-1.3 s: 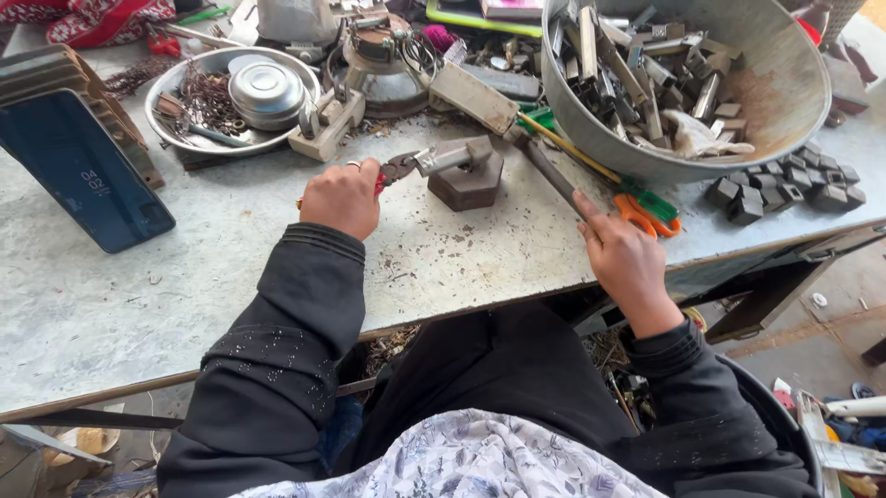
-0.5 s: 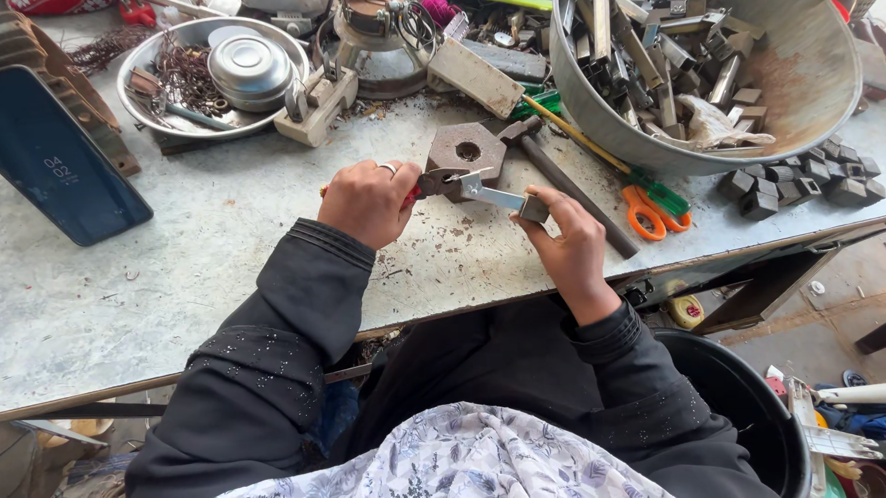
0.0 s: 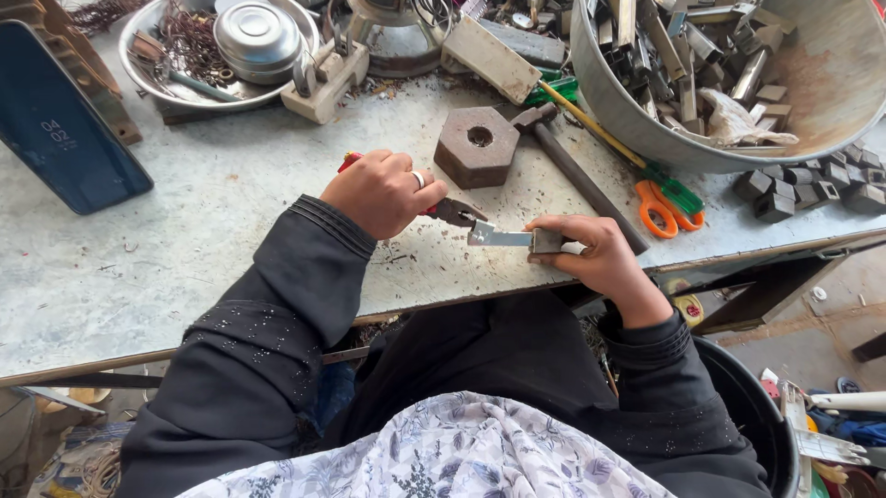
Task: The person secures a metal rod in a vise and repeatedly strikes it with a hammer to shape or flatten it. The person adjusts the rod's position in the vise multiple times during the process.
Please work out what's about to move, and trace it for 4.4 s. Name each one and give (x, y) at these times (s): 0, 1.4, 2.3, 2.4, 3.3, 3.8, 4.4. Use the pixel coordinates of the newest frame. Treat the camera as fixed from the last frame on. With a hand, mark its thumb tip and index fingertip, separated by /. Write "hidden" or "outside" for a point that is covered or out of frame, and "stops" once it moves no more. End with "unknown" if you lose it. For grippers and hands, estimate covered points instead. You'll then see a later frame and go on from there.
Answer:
hammer with dark handle: (576, 174) (576, 174) (576, 174) (576, 174) (576, 174) (576, 174) outside
red-handled pliers: (438, 208) (389, 153) (385, 154) (386, 153) (400, 154) (386, 155) (384, 152)
metal strip with block end: (512, 238) (466, 135) (463, 135) (464, 135) (479, 136) (467, 148) (466, 136)
left hand: (424, 195)/(432, 187) (375, 168)/(377, 147) (378, 170)/(376, 150) (378, 167)/(376, 150) (392, 165)/(381, 153) (387, 162)/(372, 148) (372, 155)/(362, 153)
right hand: (539, 261)/(532, 227) (587, 209)/(594, 173) (585, 209)/(591, 174) (584, 208)/(591, 173) (747, 125)/(679, 156) (590, 211)/(609, 199) (771, 222)/(846, 156)

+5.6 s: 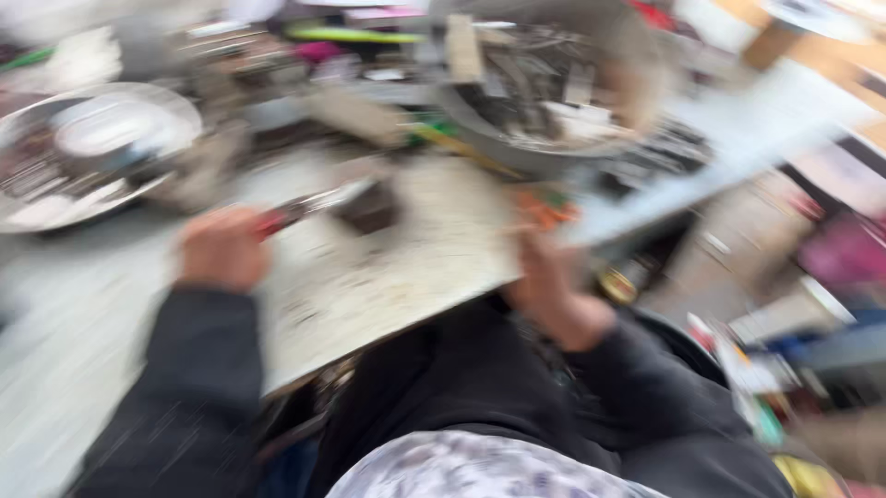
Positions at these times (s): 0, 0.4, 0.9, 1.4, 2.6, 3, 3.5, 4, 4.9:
hammer with dark handle: hidden (446, 164) (433, 175) (436, 172) (436, 167) (437, 170) (440, 171) (439, 170) (431, 175)
red-handled pliers: (274, 220) (243, 222) (231, 234) (233, 235) (231, 235) (234, 237) (246, 234) (248, 232) (247, 221)
metal strip with block end: (339, 195) (311, 192) (302, 203) (298, 208) (305, 202) (307, 202) (318, 200) (322, 199) (328, 191)
left hand: (249, 227)/(251, 229) (230, 244)/(231, 232) (242, 240)/(240, 232) (246, 239)/(241, 233) (234, 248)/(224, 241) (238, 247)/(225, 239) (247, 241)/(232, 236) (251, 243)/(230, 237) (237, 227)/(227, 222)
right hand: (481, 255)/(464, 198) (485, 248)/(481, 194) (469, 232)/(463, 192) (468, 227)/(461, 193) (469, 223)/(463, 190) (470, 225)/(461, 191) (471, 224)/(462, 190) (468, 224)/(462, 188) (463, 225)/(457, 188)

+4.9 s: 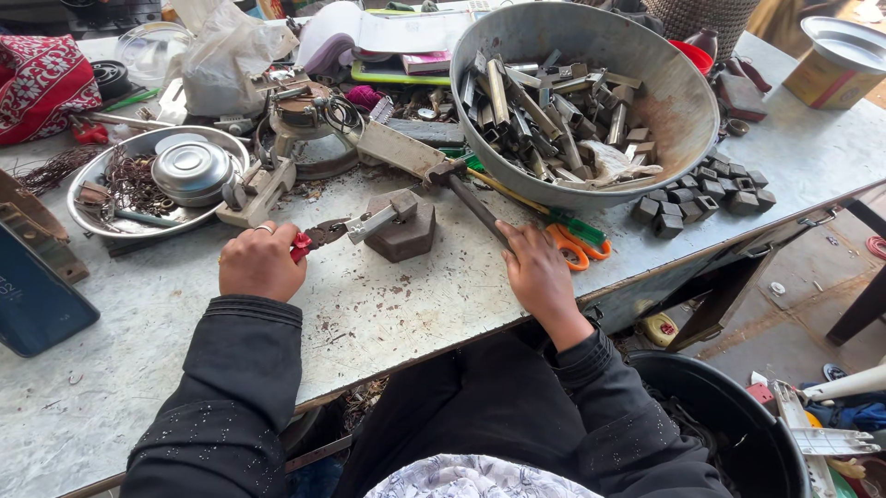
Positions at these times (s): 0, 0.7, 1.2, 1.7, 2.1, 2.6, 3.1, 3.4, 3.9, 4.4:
hammer with dark handle: (478, 208) (478, 210) (480, 212) (479, 208) (485, 211) (611, 151) (512, 165) (454, 221) (512, 168) (502, 184)
left hand: (299, 245)/(291, 240) (296, 249)/(286, 240) (297, 247)/(288, 239) (303, 242)/(295, 238) (301, 240)/(296, 238) (303, 247)/(299, 240) (304, 242)/(300, 238) (298, 240)/(304, 227) (298, 229)/(307, 210) (291, 230)/(302, 209)
right hand: (505, 257)/(502, 221) (505, 254)/(503, 220) (507, 256)/(503, 222) (504, 256)/(501, 220) (505, 253)/(508, 218) (562, 252)/(569, 217) (549, 261)/(547, 209) (500, 275)/(488, 242) (524, 269)/(513, 252) (544, 267)/(547, 235)

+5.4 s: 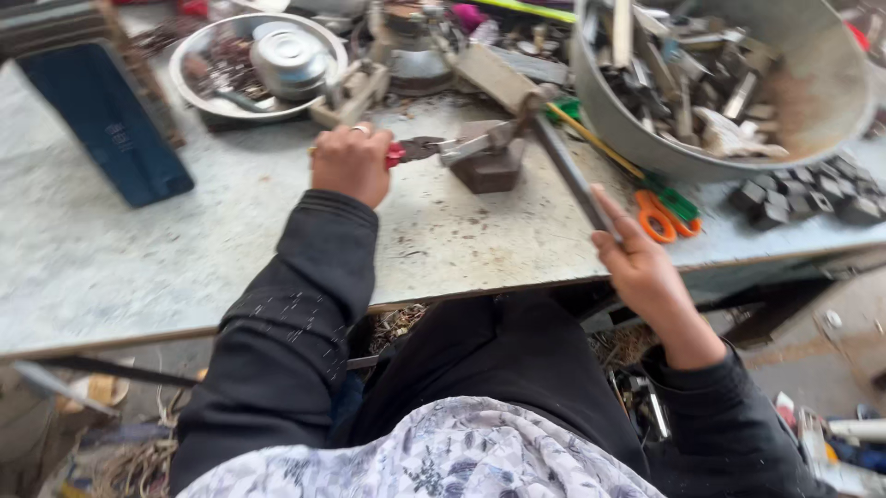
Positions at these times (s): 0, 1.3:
hammer with dark handle: (568, 166) (606, 209)
red-handled pliers: (399, 152) (385, 178)
left hand: (380, 150)/(384, 146) (292, 169)/(283, 155)
right hand: (593, 238)/(595, 187) outside

